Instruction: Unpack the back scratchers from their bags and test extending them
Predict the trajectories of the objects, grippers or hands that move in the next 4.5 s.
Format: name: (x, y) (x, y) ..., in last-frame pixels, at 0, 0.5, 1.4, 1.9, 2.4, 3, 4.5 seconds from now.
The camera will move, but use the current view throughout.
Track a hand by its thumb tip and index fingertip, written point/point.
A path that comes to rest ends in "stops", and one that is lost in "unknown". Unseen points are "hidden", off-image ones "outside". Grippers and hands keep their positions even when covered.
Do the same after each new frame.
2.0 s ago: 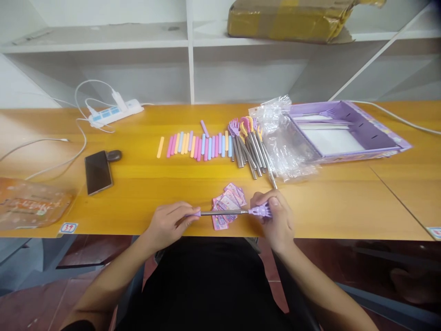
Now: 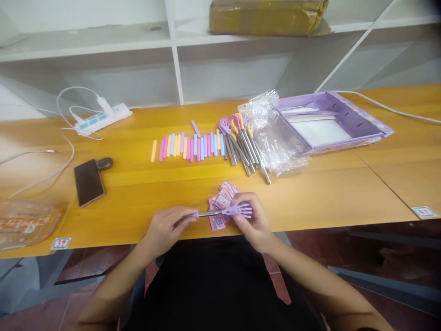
purple telescopic back scratcher: (204, 214) (202, 213) (218, 196) (222, 203) (226, 201) (208, 203) (201, 209)
left hand: (193, 218)/(197, 213) (194, 218)/(196, 211) (124, 210)/(134, 204) (113, 220)/(117, 215) (120, 219)/(124, 214) (177, 214)/(181, 208) (189, 213)/(185, 210)
right hand: (235, 213)/(232, 204) (223, 210)/(223, 211) (311, 182)/(310, 188) (333, 185)/(337, 190) (334, 185)/(329, 184) (256, 198)/(245, 197) (230, 204)/(228, 208)

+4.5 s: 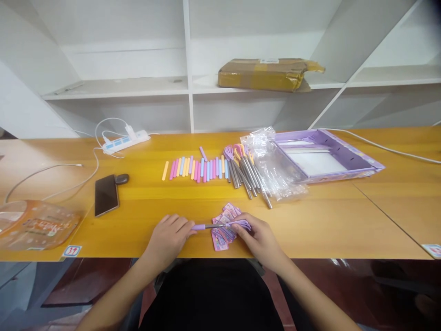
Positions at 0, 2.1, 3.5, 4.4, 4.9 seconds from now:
purple telescopic back scratcher: (207, 226) (232, 217) (214, 223) (205, 241) (211, 215)
left hand: (195, 229)/(192, 226) (118, 211)/(122, 228) (181, 218)/(179, 236) (182, 235)/(172, 252) (133, 210)/(119, 228)
right hand: (234, 223)/(233, 228) (320, 206)/(322, 218) (242, 218)/(247, 230) (234, 236)/(241, 249) unknown

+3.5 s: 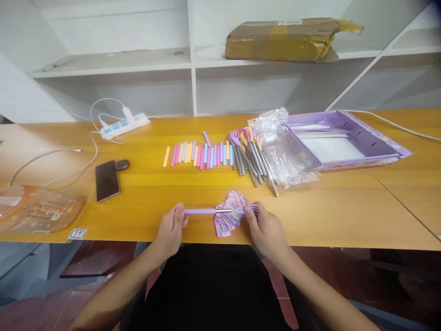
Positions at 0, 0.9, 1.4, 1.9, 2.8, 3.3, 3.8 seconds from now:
purple telescopic back scratcher: (216, 211) (207, 228) (213, 202) (241, 213) (243, 209) (234, 204) (217, 206)
left hand: (181, 205)/(180, 222) (182, 223)/(173, 238) (132, 197)/(119, 214) (99, 204)/(87, 226) (110, 197)/(110, 217) (122, 200)/(125, 222) (152, 199)/(152, 224)
right hand: (246, 205)/(250, 217) (237, 224)/(243, 237) unknown

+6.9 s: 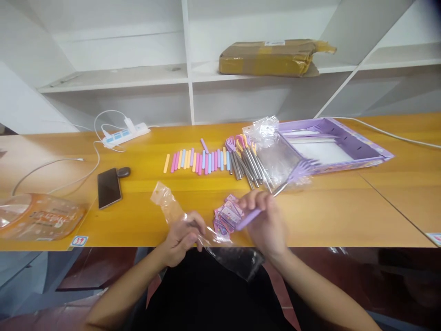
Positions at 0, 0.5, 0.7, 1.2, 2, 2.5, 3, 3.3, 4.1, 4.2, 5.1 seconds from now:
purple telescopic back scratcher: (273, 195) (233, 209) (234, 206) (236, 212) (230, 211) (221, 220) (207, 217) (191, 209) (183, 209) (179, 208) (185, 207)
clear plastic bag: (203, 234) (179, 208) (188, 213) (163, 206) (179, 206) (183, 209) (170, 205) (153, 200) (177, 196) stops
left hand: (193, 232)/(199, 249) (195, 221)/(198, 221) (197, 213)/(198, 218) (179, 203)/(176, 215) (192, 210)/(192, 209) (201, 217)/(200, 216) (195, 212)/(198, 216) (186, 204)/(191, 207) (211, 234)/(214, 237) stops
right hand: (265, 196)/(256, 213) (214, 221)/(217, 215) (237, 209)/(225, 212) (237, 211)/(236, 217) (230, 212)/(227, 212) (221, 222)/(219, 220) (223, 222)/(218, 224) (224, 219)/(219, 215) (209, 243)/(217, 227) (210, 244)/(212, 222) (212, 232)/(212, 228)

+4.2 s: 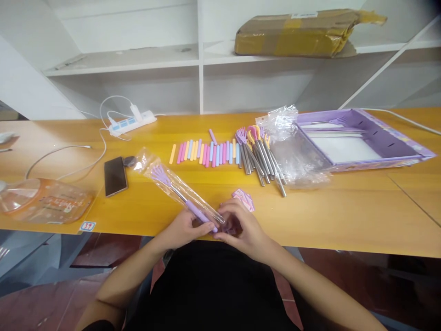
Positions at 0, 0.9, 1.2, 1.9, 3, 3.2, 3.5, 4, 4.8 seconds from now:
purple telescopic back scratcher: (185, 200) (191, 200) (192, 200) (193, 202) (211, 230) (206, 248) (201, 251) (203, 250) (196, 255)
clear plastic bag: (181, 190) (181, 189) (181, 186) (184, 190) (209, 229) (206, 243) (201, 246) (203, 246) (196, 250)
left hand: (215, 224)/(218, 227) (218, 225)/(218, 230) (221, 230)/(221, 227) (220, 231)/(215, 240) (218, 269)/(206, 273) (199, 208)/(198, 207) (198, 198)/(190, 188) (192, 194)/(185, 193) (185, 190)/(182, 192)
right hand: (215, 238)/(219, 217) (218, 227)/(218, 222) (219, 225)/(220, 218) (220, 224)/(227, 228) (213, 257)/(217, 253) (203, 280)/(211, 273) (213, 256)/(220, 260) (237, 209)/(242, 205) (238, 210)/(243, 210)

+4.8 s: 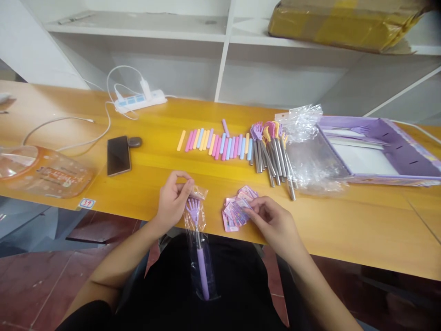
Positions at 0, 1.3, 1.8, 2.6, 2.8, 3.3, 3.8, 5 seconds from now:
purple telescopic back scratcher: (199, 247) (203, 247) (207, 244) (210, 242) (207, 240) (206, 241) (207, 242) (212, 242)
clear plastic bag: (200, 243) (203, 243) (207, 239) (210, 238) (207, 237) (206, 238) (208, 240) (212, 239)
small pink-purple label card: (240, 208) (210, 172) (219, 163) (214, 170) (209, 179) (205, 185) (208, 187) (211, 186)
left hand: (194, 180)/(189, 181) (201, 189)/(193, 180) (206, 194)/(210, 175) (206, 195)/(195, 182) (204, 187)/(193, 177) (206, 188)/(197, 177) (204, 189)/(203, 178) (206, 193)/(201, 170)
right hand: (246, 207)/(250, 208) (212, 175)/(214, 175) (224, 166)/(224, 167) (218, 173)/(217, 168) (214, 181)/(212, 177) (213, 185)/(207, 184) (213, 178)/(211, 182) (223, 182)/(219, 183)

